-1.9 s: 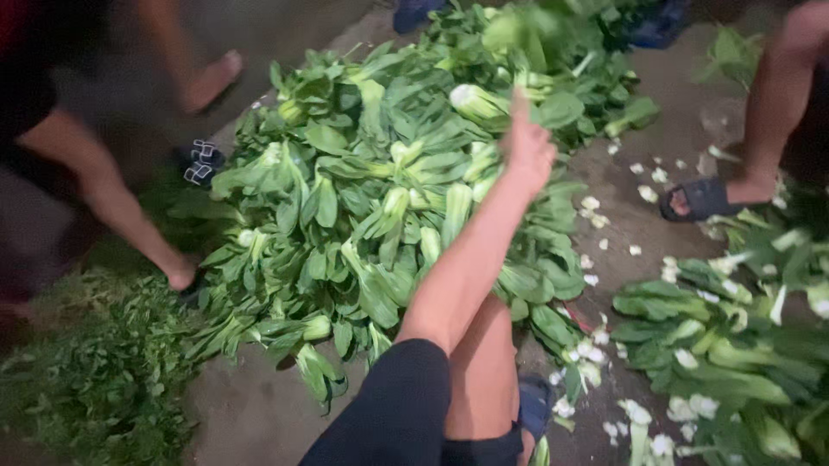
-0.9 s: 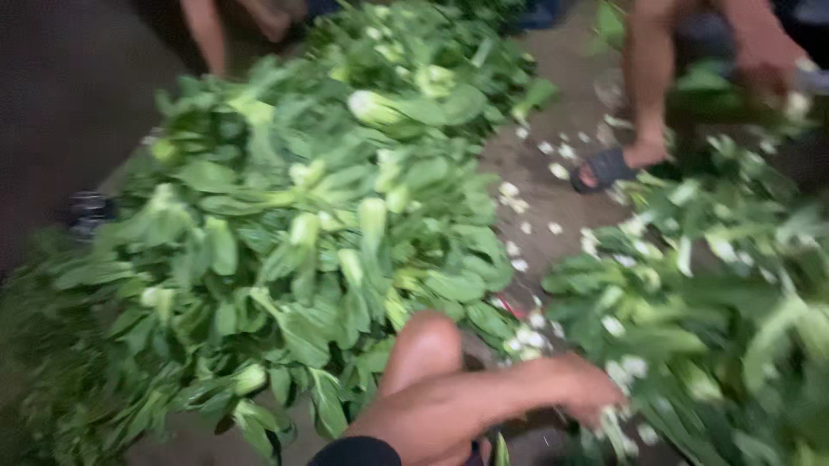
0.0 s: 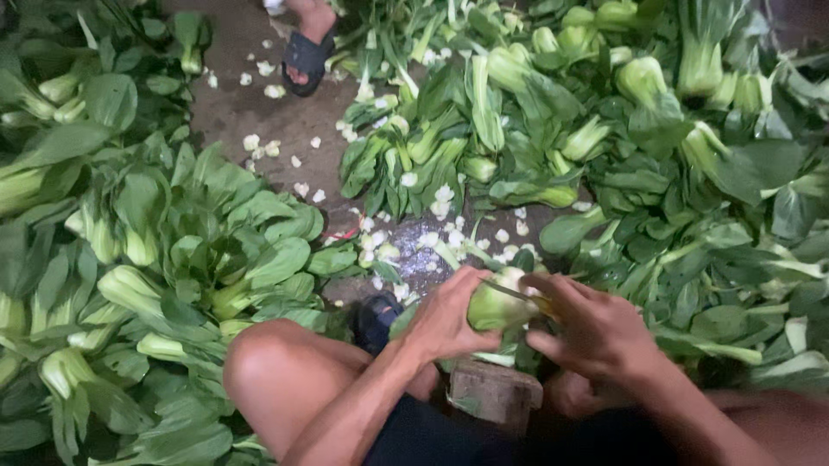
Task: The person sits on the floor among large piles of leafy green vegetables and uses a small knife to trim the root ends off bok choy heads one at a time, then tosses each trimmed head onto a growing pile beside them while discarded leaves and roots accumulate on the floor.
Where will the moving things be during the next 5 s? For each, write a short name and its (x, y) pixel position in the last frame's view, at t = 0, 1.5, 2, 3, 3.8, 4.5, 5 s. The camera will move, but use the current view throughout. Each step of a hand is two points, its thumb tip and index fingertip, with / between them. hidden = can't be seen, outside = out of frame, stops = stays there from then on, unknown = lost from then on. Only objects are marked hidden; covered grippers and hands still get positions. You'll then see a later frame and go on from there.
small knife with yellow handle: (534, 302) hidden (554, 216) (553, 298) (529, 310) (602, 278) (640, 137)
plump bok choy head: hidden hidden (512, 224) (499, 290) (493, 293) (553, 311) (485, 300)
left hand: (495, 339)/(494, 281) (362, 194)/(337, 166) (476, 264)/(458, 221) (505, 332)/(484, 259) (503, 334)/(491, 280) (521, 316)/(510, 279) (525, 329)/(508, 299)
right hand: (525, 335)/(521, 276) (533, 200)/(558, 185) (528, 242)/(544, 206) (532, 320)/(544, 281) (560, 330)/(545, 298) (560, 333)/(562, 271) (615, 146)/(632, 155)

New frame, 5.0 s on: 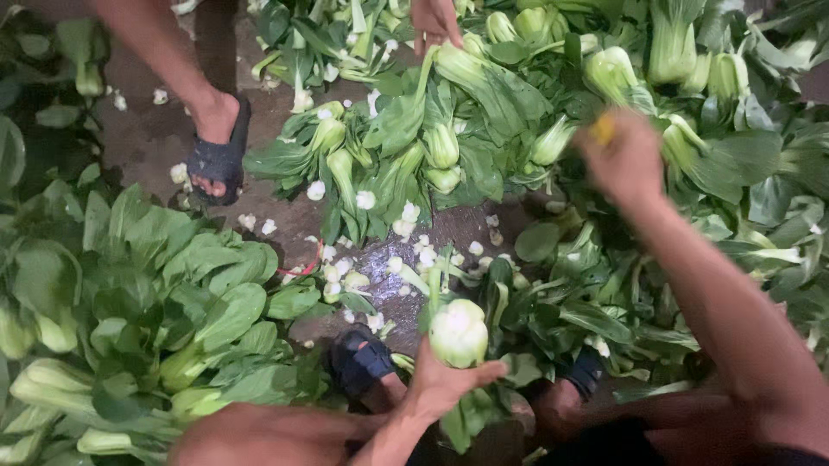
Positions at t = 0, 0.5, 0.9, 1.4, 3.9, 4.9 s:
small knife with yellow handle: (602, 129) (632, 104) (538, 296) (548, 294) hidden (628, 205)
plump bok choy head: (457, 334) (472, 324) (488, 397) (498, 414) hidden hidden
plump bok choy head: (611, 74) (569, 121) (475, 319) (491, 351) hidden hidden
left hand: (503, 365)/(482, 327) (497, 359)/(485, 306) (494, 410)/(505, 365) (483, 423)/(510, 390) (410, 327)/(417, 267) (446, 374)/(454, 325)
right hand: (578, 141)/(596, 149) (592, 155)/(617, 103) (514, 325)/(498, 284) (517, 355)/(509, 315) unknown

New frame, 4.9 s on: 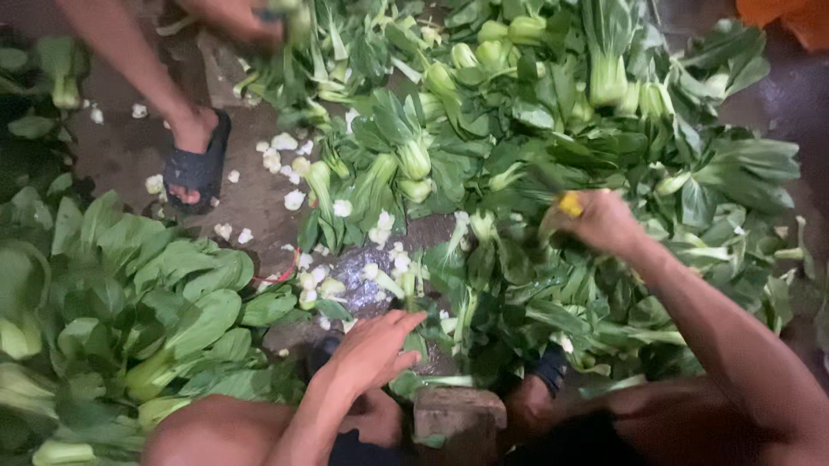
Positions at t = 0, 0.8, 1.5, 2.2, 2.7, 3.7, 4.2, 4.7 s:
small knife with yellow handle: (567, 203) (521, 240) (474, 353) (530, 286) (494, 228) (501, 311) (507, 299) (500, 308)
slender bok choy head: hidden (507, 267) (434, 338) (520, 308) (415, 310) (399, 339) (415, 345) (408, 350)
thick-stalked bok choy head: hidden hidden hidden (475, 227) (474, 229) (445, 310) (444, 322) (463, 318)
left hand: (412, 360)/(419, 315) (436, 344)/(438, 297) (447, 383)/(453, 338) (457, 350)/(421, 295) (447, 329)/(432, 312) (450, 345)/(407, 305) (423, 367)/(416, 317) (444, 372)/(423, 325)
right hand: (554, 224)/(553, 215) (501, 267)/(518, 255) (497, 375)/(482, 334) (511, 327)/(512, 290) (473, 241)/(489, 224) (469, 335)/(471, 303) (477, 348)/(482, 315) (453, 359)/(463, 300)

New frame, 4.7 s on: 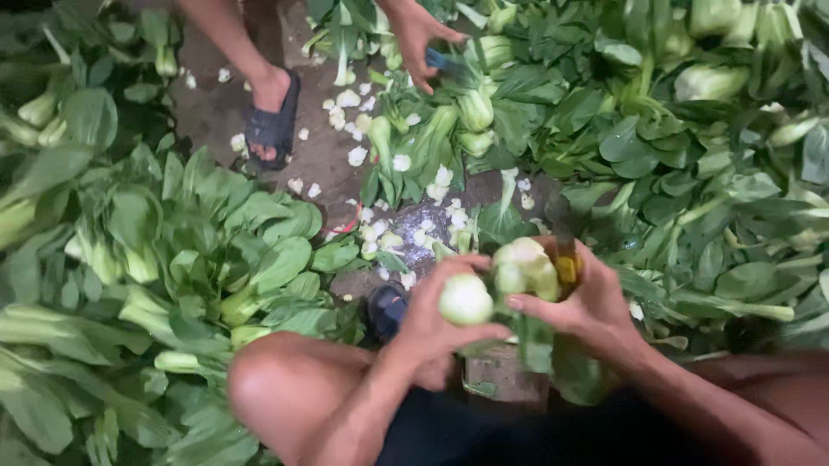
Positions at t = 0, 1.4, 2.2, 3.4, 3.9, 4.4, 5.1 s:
small knife with yellow handle: (566, 261) (544, 299) (547, 305) hidden (598, 159) (537, 122) (624, 198)
slender bok choy head: (465, 299) (452, 327) (444, 335) outside hidden hidden hidden
thick-stalked bok choy head: (525, 269) (488, 282) (495, 306) outside hidden hidden hidden
broad-leaved bok choy head: hidden hidden hidden hidden hidden (498, 116) (480, 232)
left hand: (502, 323)/(481, 275) (473, 313)/(454, 291) (471, 329)/(454, 302) outside (468, 331)/(483, 288) (480, 310)/(485, 282) (500, 269)/(470, 204)
right hand: (512, 310)/(526, 253) (550, 303)/(555, 286) (555, 309)/(557, 282) unknown

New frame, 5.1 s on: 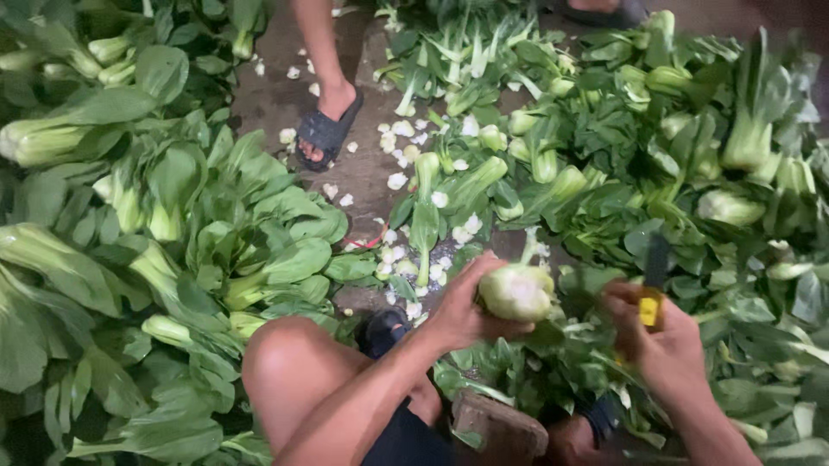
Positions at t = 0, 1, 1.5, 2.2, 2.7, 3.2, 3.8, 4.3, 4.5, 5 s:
small knife with yellow handle: (650, 298) (542, 370) (588, 253) (579, 218) (569, 321) (547, 336) (570, 290) (584, 263) (578, 340) (619, 331)
broad-leaved bok choy head: (516, 293) (506, 350) (468, 302) (499, 318) (508, 380) (512, 378) (405, 261) hidden hidden hidden
pale green bok choy head: hidden hidden hidden (559, 224) (535, 316) (534, 319) (541, 289) (545, 270) (533, 336) (519, 344)
left hand: (527, 333)/(512, 265) (509, 393)/(514, 338) (490, 326)/(478, 304) (516, 348)/(504, 303) (500, 405)/(520, 356) (494, 387)/(517, 351) (408, 288)/(389, 253) (457, 304)/(453, 236) (516, 376)/(529, 310) (523, 384)/(525, 321)
right hand: (605, 308)/(600, 294) (563, 370)/(559, 342) (577, 255)/(581, 267) (546, 238)/(578, 219) (540, 356)/(558, 306) (547, 352)/(567, 326) unknown

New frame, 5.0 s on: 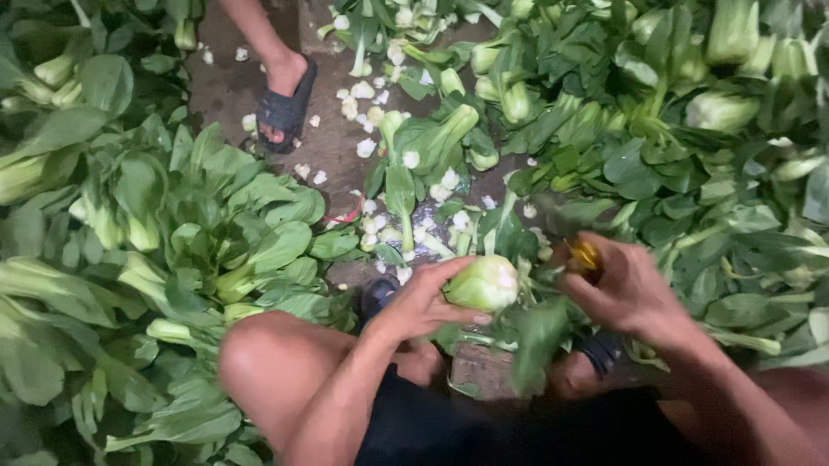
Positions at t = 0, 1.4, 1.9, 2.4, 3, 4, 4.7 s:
small knife with yellow handle: (582, 255) hidden hidden hidden (657, 266) (517, 297) (522, 260)
pale green bok choy head: (483, 283) (460, 242) outside hidden hidden hidden hidden
long-stalked bok choy head: (457, 124) hidden hidden hidden (463, 133) (485, 281) (462, 277)
left hand: (488, 322)/(488, 261) (485, 290)/(473, 252) outside (249, 224)/(239, 201) (467, 160)/(452, 125) (488, 308)/(466, 275) (492, 313)/(472, 273)
right hand: (555, 278)/(556, 266) (500, 244)/(505, 204) unknown

